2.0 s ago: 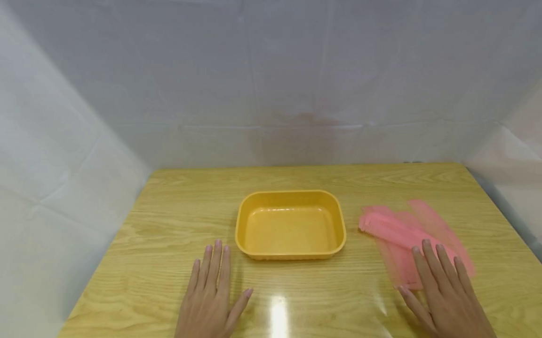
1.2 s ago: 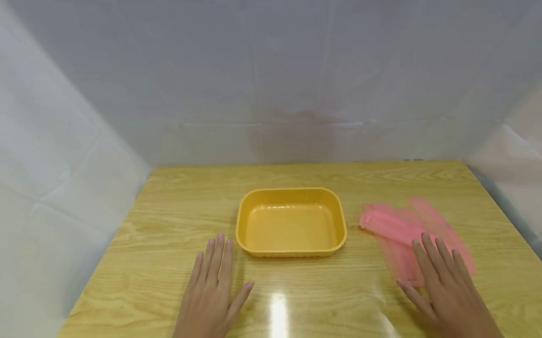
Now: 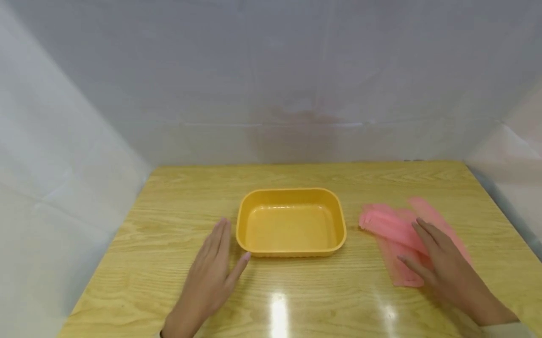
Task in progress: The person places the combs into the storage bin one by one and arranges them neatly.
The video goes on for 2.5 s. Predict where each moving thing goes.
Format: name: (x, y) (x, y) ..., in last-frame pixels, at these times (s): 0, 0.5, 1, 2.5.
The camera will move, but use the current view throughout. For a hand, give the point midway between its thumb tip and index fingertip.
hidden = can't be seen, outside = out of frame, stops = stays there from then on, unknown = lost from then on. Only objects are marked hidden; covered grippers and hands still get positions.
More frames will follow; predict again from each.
left hand: (232, 235) (234, 225) (236, 222) (240, 226)

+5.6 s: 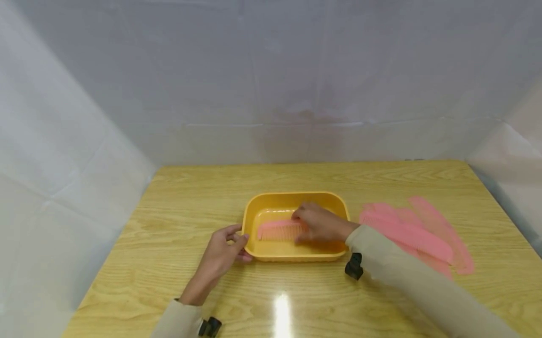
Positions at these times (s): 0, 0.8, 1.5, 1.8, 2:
right hand: (285, 228) (283, 231) (287, 223) (292, 213) (298, 207)

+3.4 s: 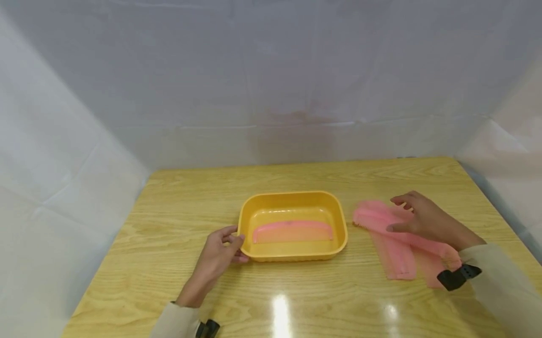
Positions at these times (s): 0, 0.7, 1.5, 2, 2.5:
pink plastic comb: (400, 232) (400, 232) (399, 229) (395, 223) (388, 214)
right hand: (376, 213) (385, 225) (387, 227) (383, 222) (374, 213)

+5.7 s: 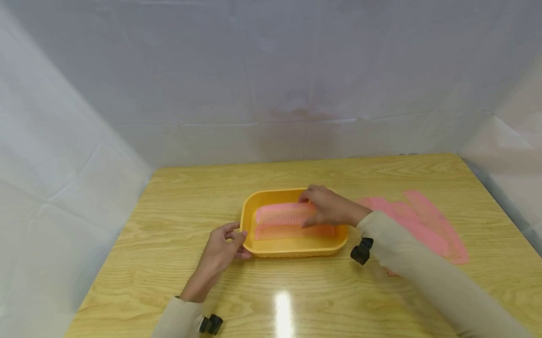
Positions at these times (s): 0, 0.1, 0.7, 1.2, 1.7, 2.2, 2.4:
pink plastic comb: (298, 214) (298, 216) (296, 225) stops
right hand: (292, 214) (291, 215) (289, 223) (290, 224) (289, 222) (294, 212) (298, 206)

